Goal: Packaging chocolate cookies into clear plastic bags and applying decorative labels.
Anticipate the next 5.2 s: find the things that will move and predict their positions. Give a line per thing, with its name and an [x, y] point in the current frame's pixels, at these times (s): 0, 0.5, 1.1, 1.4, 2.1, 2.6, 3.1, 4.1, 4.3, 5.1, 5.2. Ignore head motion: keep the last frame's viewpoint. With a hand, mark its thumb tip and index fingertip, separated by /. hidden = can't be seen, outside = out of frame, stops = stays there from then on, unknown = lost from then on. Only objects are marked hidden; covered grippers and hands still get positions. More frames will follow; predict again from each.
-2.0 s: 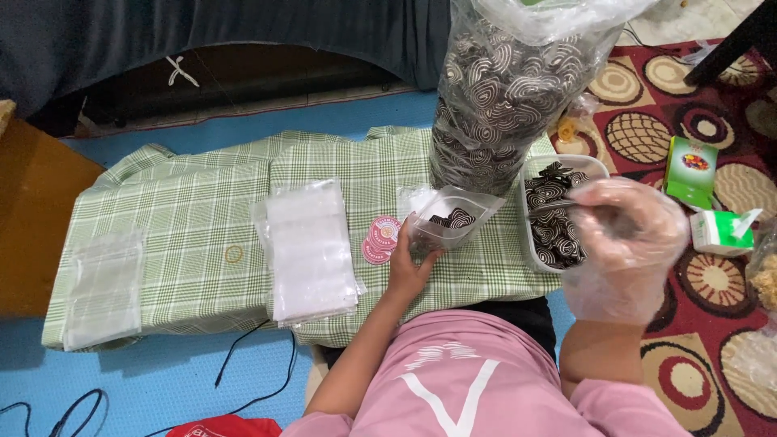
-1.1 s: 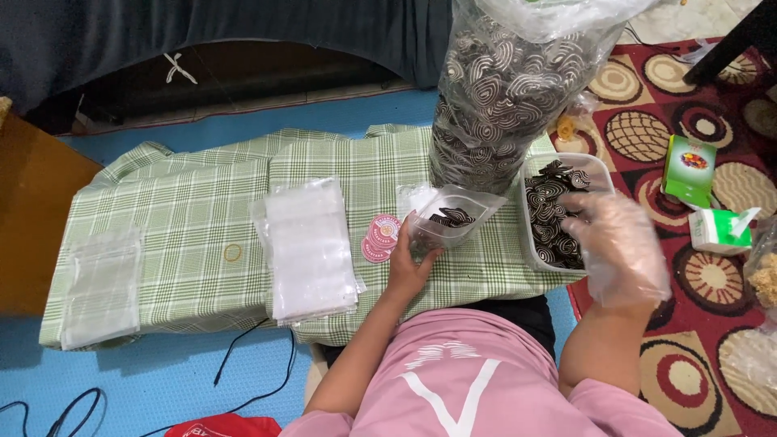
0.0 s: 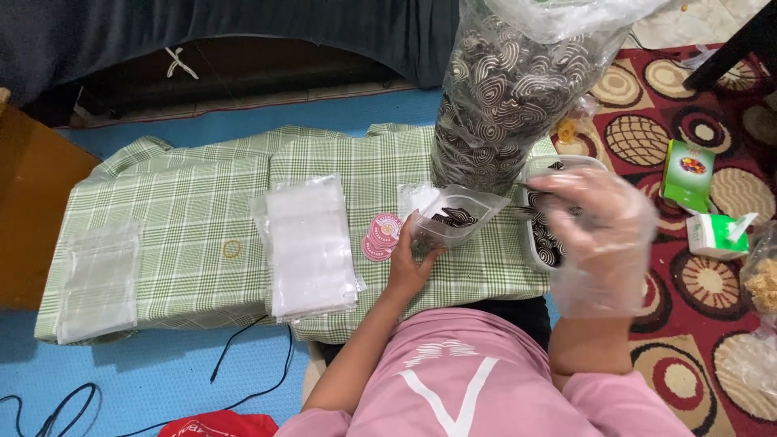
clear plastic bag of cookies: [449, 220] [444, 226] [447, 225] [439, 230] [457, 208] [436, 198] [428, 197] [446, 215] [445, 214] [434, 223] [444, 221]
chocolate swirl cookie: [524, 210] [458, 203] [458, 210] hidden hidden hidden hidden hidden hidden hidden hidden
left hand: [444, 251]/[417, 212] [449, 251]/[421, 214] [449, 250]/[420, 213] [449, 251]/[420, 214] [434, 249]/[410, 217] [443, 256]/[430, 238] [429, 243]/[395, 214] [390, 226]/[399, 229] [394, 225]/[400, 227] [446, 249]/[412, 210] [445, 250]/[415, 210]
right hand: [548, 217]/[534, 182] [460, 196]/[451, 189] [482, 198]/[467, 200] [451, 226]/[448, 206] [474, 162]/[465, 167] [472, 146]/[470, 157] [456, 171]/[458, 177] [460, 182]/[456, 198] [471, 202]/[473, 210] [471, 228]/[453, 224] [485, 218]/[462, 205]

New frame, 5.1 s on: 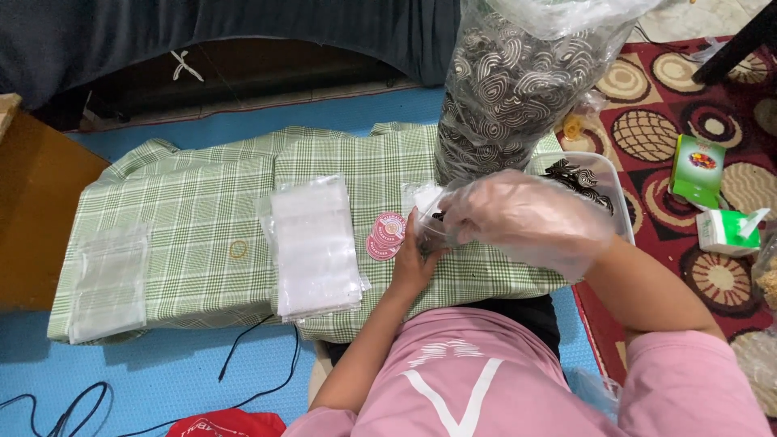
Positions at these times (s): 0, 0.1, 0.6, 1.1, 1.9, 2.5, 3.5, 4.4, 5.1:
clear plastic bag of cookies: [435, 225] [445, 222] [451, 217] stops
chocolate swirl cookie: hidden hidden hidden hidden hidden [577, 167] [582, 180] [472, 189] hidden
right hand: [470, 229]/[453, 226] [484, 220]/[462, 207] [560, 205]/[552, 187] [572, 219]/[572, 201] [492, 190]/[478, 192] [595, 173]/[592, 157] [599, 197]/[597, 180] [487, 190]/[472, 183] [537, 182]/[526, 169]

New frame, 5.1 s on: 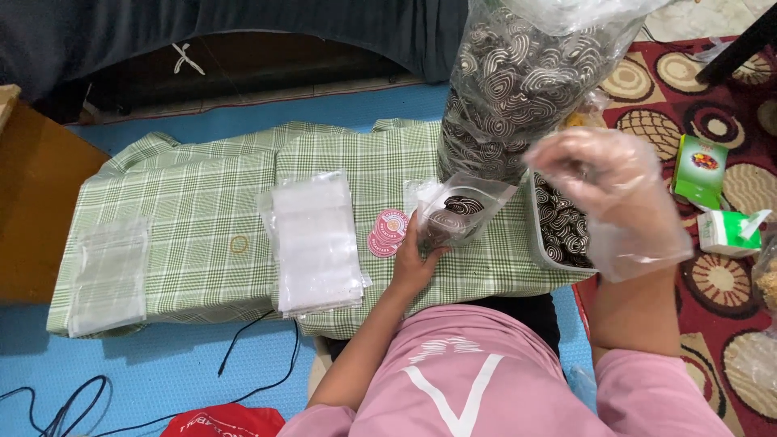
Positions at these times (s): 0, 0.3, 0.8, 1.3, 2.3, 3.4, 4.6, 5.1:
chocolate swirl cookie: hidden hidden [564, 209] [582, 177] [464, 195] hidden hidden hidden
chocolate swirl cookie: hidden hidden hidden hidden hidden hidden [564, 206] [604, 198]
right hand: [543, 179]/[532, 166] [576, 187]/[559, 177] [577, 218]/[573, 214] [596, 204]/[597, 186] [481, 208]/[479, 198] [587, 192]/[586, 175] [578, 221]/[567, 198] [613, 216]/[608, 184]

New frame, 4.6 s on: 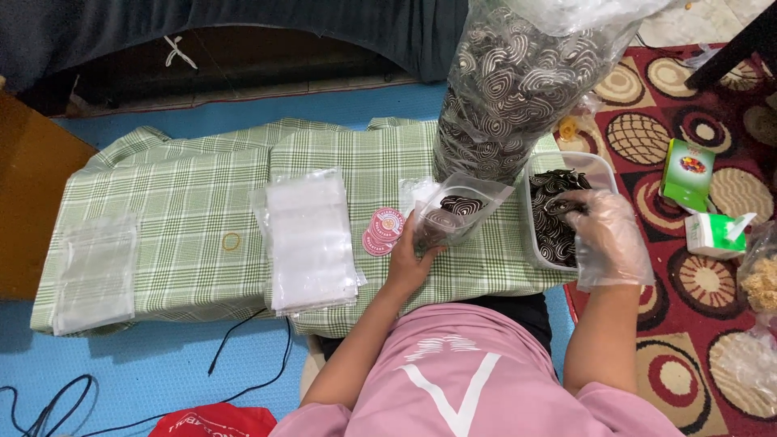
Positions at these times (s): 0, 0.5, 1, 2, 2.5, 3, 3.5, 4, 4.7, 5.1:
clear plastic bag of cookies: [453, 212] [453, 213] [451, 213] [448, 216] [448, 216] [436, 216] [438, 217] [439, 205] stops
chocolate swirl cookie: [560, 206] [598, 199] [524, 191] [467, 194] hidden hidden hidden hidden hidden hidden
left hand: [443, 249]/[417, 207] [443, 249]/[417, 207] [443, 249]/[417, 209] [445, 248]/[416, 209] [447, 249]/[417, 208] [453, 240]/[414, 194] [462, 239]/[425, 179] [459, 232]/[419, 171] [463, 238]/[425, 184] [459, 238]/[421, 185]
right hand: [574, 222]/[562, 199] [607, 217]/[602, 186] [523, 195]/[521, 177] [490, 192]/[463, 171] [481, 183]/[461, 181] [450, 199]/[449, 190] [464, 222]/[448, 217] [474, 224]/[453, 219] [496, 185]/[500, 188] [478, 208]/[452, 196]

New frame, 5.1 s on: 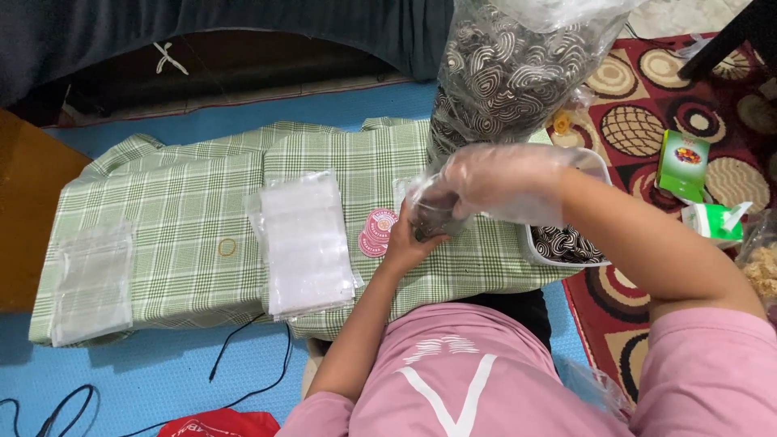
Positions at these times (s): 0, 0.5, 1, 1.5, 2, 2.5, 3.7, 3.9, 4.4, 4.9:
clear plastic bag of cookies: [433, 210] [432, 211] [430, 206] [423, 214] [433, 211] [460, 232] [444, 236] [444, 233] [444, 228] [443, 234]
left hand: [454, 237]/[415, 185] [451, 240]/[413, 188] [447, 236]/[408, 187] [449, 238]/[416, 193] [450, 238]/[416, 190] [460, 272]/[447, 207] [431, 203]/[444, 193] [428, 203]/[442, 195] [445, 217]/[438, 199] [457, 236]/[444, 192]
right hand: [469, 207]/[443, 196] [457, 212]/[439, 213] [451, 194]/[434, 190] [439, 218]/[419, 211] [455, 200]/[442, 190] [476, 203]/[487, 197] [476, 228]/[464, 227] [476, 216]/[463, 216] [480, 205]/[479, 195] [463, 207]/[466, 202]

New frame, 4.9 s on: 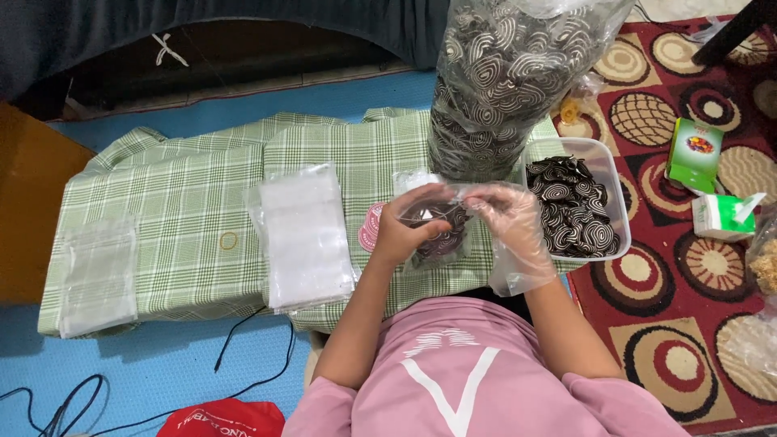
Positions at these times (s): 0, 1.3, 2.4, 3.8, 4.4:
clear plastic bag of cookies: [439, 231] [453, 243] [451, 240] [450, 251] [450, 251]
left hand: [454, 233]/[441, 188] [419, 201]/[430, 187] [438, 295]/[428, 252] [397, 209]/[405, 192] [396, 226]/[405, 209]
right hand: [459, 203]/[462, 198] [457, 202]/[465, 201] [459, 200]/[464, 195] [472, 245]/[476, 216] [473, 231]/[474, 212]

